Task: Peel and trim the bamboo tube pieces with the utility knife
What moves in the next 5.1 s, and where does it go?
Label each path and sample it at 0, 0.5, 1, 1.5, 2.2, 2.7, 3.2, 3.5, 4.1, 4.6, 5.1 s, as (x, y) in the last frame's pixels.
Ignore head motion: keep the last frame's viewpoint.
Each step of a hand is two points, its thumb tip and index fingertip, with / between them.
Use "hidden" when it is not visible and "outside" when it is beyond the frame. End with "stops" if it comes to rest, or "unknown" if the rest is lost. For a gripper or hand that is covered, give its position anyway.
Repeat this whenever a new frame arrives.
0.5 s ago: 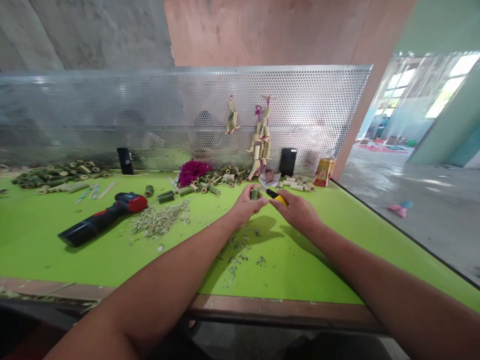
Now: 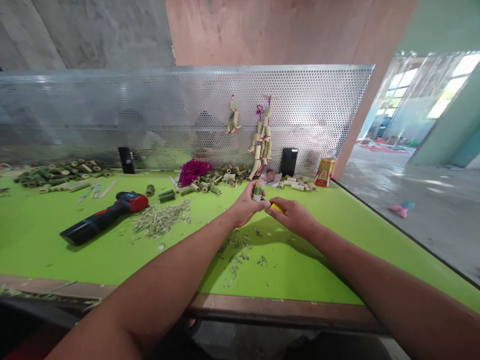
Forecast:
right hand: (268, 209)/(267, 206) (269, 206)/(270, 202) (269, 207)/(267, 206) (269, 206)/(269, 202) (268, 208)/(267, 205) (268, 207)/(269, 203) (269, 205)/(271, 199) (271, 202)/(274, 197) (271, 204)/(272, 201) (270, 204)/(272, 201) (271, 202)/(273, 196)

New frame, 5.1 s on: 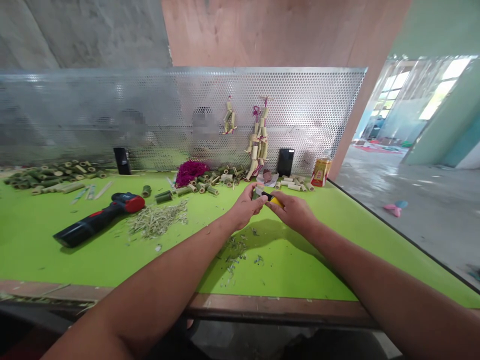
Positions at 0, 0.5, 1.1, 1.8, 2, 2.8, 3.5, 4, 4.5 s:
short green bamboo tube: (257, 193) (256, 193) (255, 191) (258, 190) (258, 191) (264, 200) (259, 191) stops
yellow and black utility knife: (273, 200) (271, 204) (275, 200) (272, 203) (272, 207) (286, 190) (273, 203) stops
left hand: (269, 197)/(263, 186) (270, 198)/(263, 185) (265, 197)/(261, 183) (266, 203)/(263, 181) (268, 202)/(262, 181) (277, 206)/(274, 192) (265, 205)/(261, 180) (269, 200)/(263, 181) unknown
right hand: (267, 202)/(270, 196) (266, 206)/(268, 201) (269, 201)/(271, 200) (266, 205)/(266, 204) (265, 208)/(264, 207) (279, 191)/(280, 195) (267, 206)/(268, 205) (268, 207)/(270, 204) (269, 205)/(271, 200)

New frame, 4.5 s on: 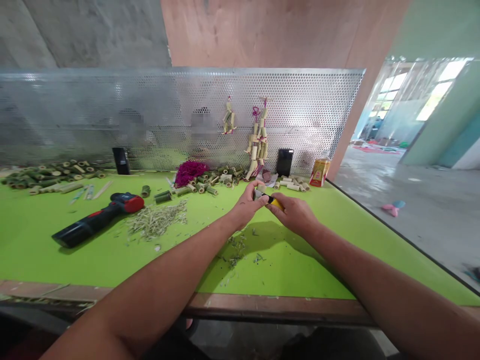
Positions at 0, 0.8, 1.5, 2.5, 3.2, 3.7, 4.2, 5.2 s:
yellow and black utility knife: (274, 202) (274, 200) (273, 206) (272, 207) (276, 198) (273, 207) (274, 204) (283, 194)

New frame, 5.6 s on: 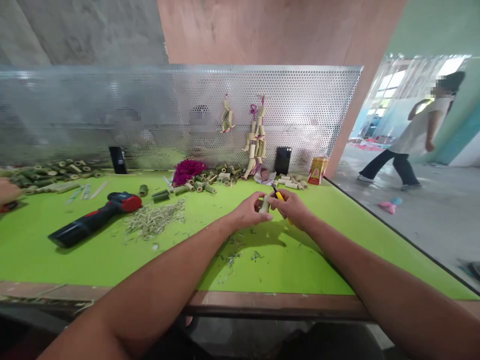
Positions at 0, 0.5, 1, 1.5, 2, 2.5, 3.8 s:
short green bamboo tube: (265, 204) (256, 196) (255, 194) stops
yellow and black utility knife: (279, 196) (268, 204) stops
left hand: (274, 217)/(269, 197) (265, 203)/(258, 188) (266, 203)/(262, 186) (267, 196)/(263, 187) (268, 199)/(261, 185) stops
right hand: (268, 198)/(270, 199) (265, 206)/(265, 208) (264, 207)/(263, 204) (266, 203)/(265, 201) (265, 204)/(266, 206) (264, 206)/(263, 206) (265, 204)/(268, 207)

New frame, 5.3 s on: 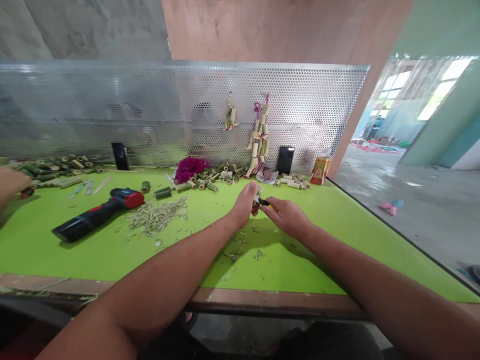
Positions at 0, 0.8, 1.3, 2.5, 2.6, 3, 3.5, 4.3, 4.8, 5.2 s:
yellow and black utility knife: (267, 204) (273, 196) (267, 204) (266, 205) (267, 203) (277, 195) (267, 204) (266, 204) (288, 188) (277, 195)
left hand: (253, 181)/(260, 191) (251, 180)/(259, 194) (252, 182)/(259, 196) (245, 177)/(257, 191) (248, 179)/(259, 193) (250, 180)/(260, 191) (247, 180)/(258, 189) (246, 180)/(258, 190) (254, 182)/(264, 193) (263, 189)/(271, 191)
right hand: (263, 207)/(266, 211) (271, 198)/(273, 204) (262, 205)/(266, 212) (259, 207)/(264, 213) (264, 203)/(268, 209) (272, 195)/(276, 202) (261, 207)/(266, 211) (261, 207)/(265, 212) (281, 187)/(284, 197) (269, 195)/(271, 203)

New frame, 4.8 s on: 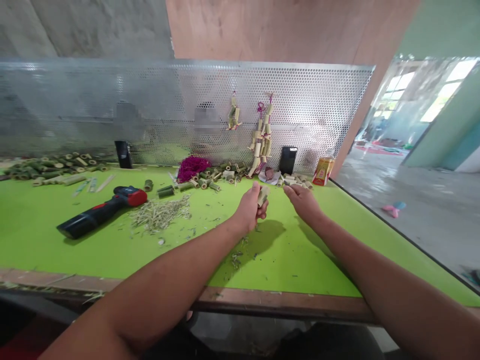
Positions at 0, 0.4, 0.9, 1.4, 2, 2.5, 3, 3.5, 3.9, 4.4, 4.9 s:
short green bamboo tube: (262, 197) (267, 200) (272, 209) (265, 198) (263, 198) (264, 197) (267, 199) (264, 198) (273, 207) (263, 196) (264, 197)
yellow and black utility knife: (291, 188) (279, 194) (288, 215) (286, 194) (275, 212) (276, 209) (289, 195) (276, 210) (290, 194) (276, 209) (278, 209)
left hand: (257, 182)/(267, 192) (265, 188)/(273, 190) (274, 194)/(281, 192) (275, 210)/(270, 193) (271, 215)/(266, 192) (274, 213)/(267, 192) (276, 215)/(270, 195) (274, 215)/(268, 194) (280, 225)/(275, 202) (272, 211)/(267, 189) (273, 212)/(267, 192)
right hand: (284, 186)/(287, 197) (272, 195)/(274, 202) (275, 193)/(279, 206) (275, 197)/(276, 199) (275, 216)/(274, 216) (279, 212)/(276, 212) (286, 199)/(283, 198) (279, 214)/(276, 215) (289, 199)/(288, 200) (278, 213)/(276, 213) (279, 214)/(276, 214)

